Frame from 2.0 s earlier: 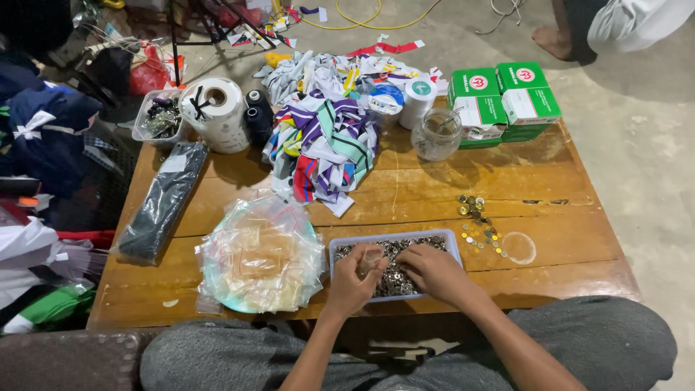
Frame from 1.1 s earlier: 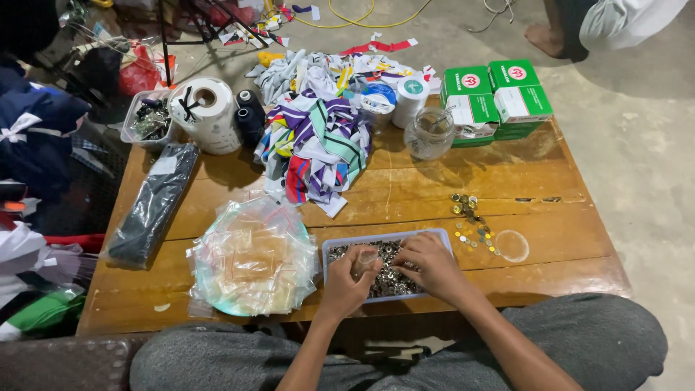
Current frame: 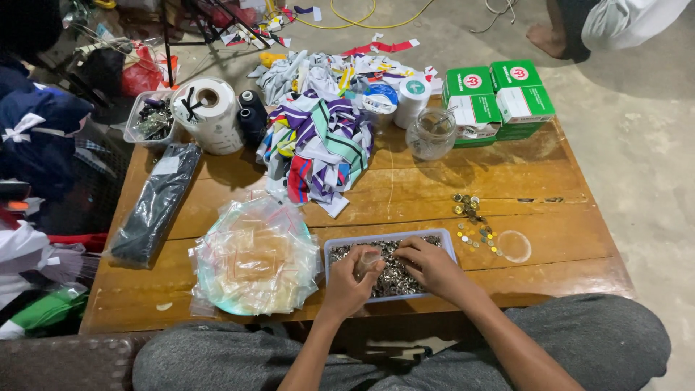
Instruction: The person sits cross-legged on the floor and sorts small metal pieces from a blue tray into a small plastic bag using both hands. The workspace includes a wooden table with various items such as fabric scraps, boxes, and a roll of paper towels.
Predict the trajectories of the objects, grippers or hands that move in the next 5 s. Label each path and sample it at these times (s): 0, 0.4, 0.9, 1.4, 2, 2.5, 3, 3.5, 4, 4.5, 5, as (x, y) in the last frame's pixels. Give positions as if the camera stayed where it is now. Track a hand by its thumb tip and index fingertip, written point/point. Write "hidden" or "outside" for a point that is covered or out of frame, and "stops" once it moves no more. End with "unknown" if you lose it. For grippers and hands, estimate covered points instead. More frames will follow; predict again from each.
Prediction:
left hand: (384, 264)/(379, 258) (384, 265)/(380, 258) (383, 264)/(379, 259) (383, 264)/(379, 260) (386, 269)/(383, 262) (386, 269)/(381, 262) (385, 268)/(381, 263) (393, 279)/(385, 263) (382, 274)/(379, 252) (387, 270)/(376, 247) (385, 268)/(373, 254)
right hand: (404, 266)/(395, 257) (401, 259)/(398, 247) (405, 267)/(398, 263) (405, 273)/(399, 267) (395, 270)/(395, 259) (398, 279)/(401, 269) (405, 269)/(401, 265) (393, 268)/(394, 257) (396, 267)/(395, 256) (401, 278)/(400, 268) (406, 278)/(401, 268)

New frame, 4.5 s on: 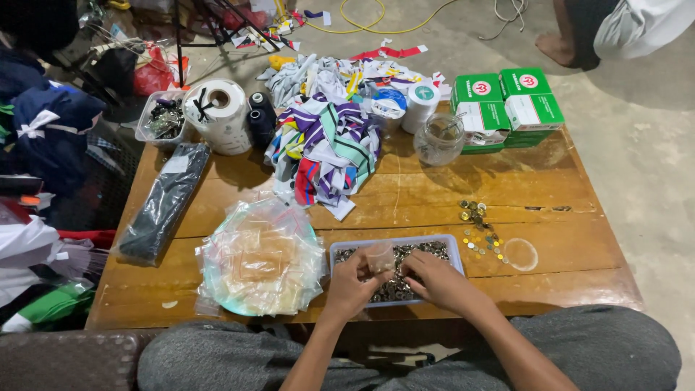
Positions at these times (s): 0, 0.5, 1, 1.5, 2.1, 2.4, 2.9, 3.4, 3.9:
small clear plastic bag: (379, 258) (376, 263) (371, 258) (372, 260) (365, 255) (360, 250) (360, 255) (382, 271) (363, 257)
left hand: (393, 274)/(383, 250) (391, 271)/(379, 257) (392, 269)/(377, 240) (393, 273)/(375, 239) (375, 261)/(365, 235) (374, 259)/(365, 237) (381, 260)/(365, 242) (393, 283)/(390, 259) (379, 262)/(372, 248)
right hand: (407, 282)/(406, 272) (412, 282)/(407, 272) (414, 274)/(406, 266) (412, 268)/(404, 258) (408, 263)/(402, 252) (399, 268)/(394, 258) (409, 263)/(400, 253) (399, 266)/(387, 256) (396, 272)/(390, 267)

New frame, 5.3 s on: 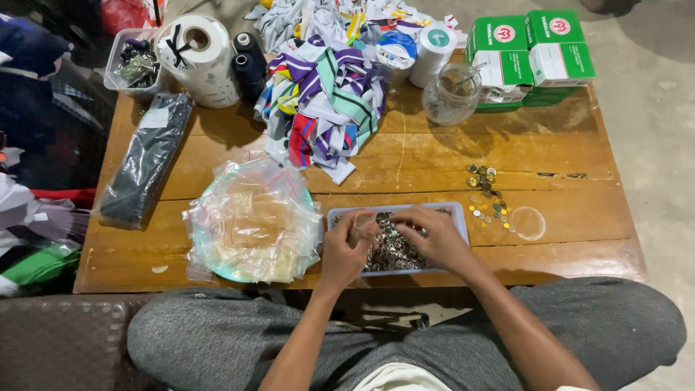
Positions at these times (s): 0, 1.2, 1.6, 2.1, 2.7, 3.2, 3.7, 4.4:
small clear plastic bag: (363, 228) (364, 226) (366, 217) (380, 232) (370, 224) (369, 219) (364, 224) (379, 232)
left hand: (378, 229)/(373, 218) (378, 231)/(374, 214) (377, 234)/(365, 201) (395, 245)/(385, 219) (388, 235)/(376, 210) (382, 236)/(367, 214) (379, 234)/(367, 211) (391, 245)/(391, 221)
right hand: (396, 228)/(389, 219) (394, 223)/(388, 215) (391, 233)/(388, 224) (403, 220)/(400, 213) (414, 219)/(408, 212) (411, 241)/(407, 231) (412, 250)/(408, 243) (407, 225)/(404, 218)

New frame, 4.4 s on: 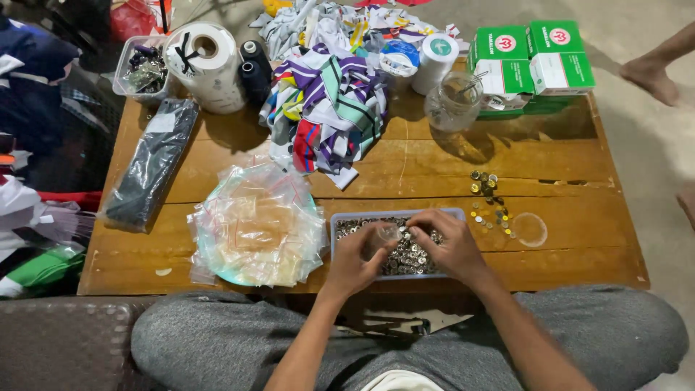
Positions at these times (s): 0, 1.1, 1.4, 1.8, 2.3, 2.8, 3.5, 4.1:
small clear plastic bag: (382, 237) (352, 228) (353, 229) (358, 228) (362, 229) (371, 232) (373, 232) (378, 235)
left hand: (394, 250)/(395, 226) (360, 227)/(359, 213) (363, 228)/(362, 213) (369, 230)/(369, 215) (372, 232)/(371, 216) (382, 240)/(380, 221) (382, 234)/(385, 221) (386, 240)/(388, 229)
right hand: (410, 230)/(407, 223) (409, 249)/(397, 242) (412, 242)/(402, 231) (411, 240)/(404, 226) (414, 241)/(407, 229) (421, 228)/(415, 217) (407, 242)/(398, 232) (417, 226)/(409, 224)

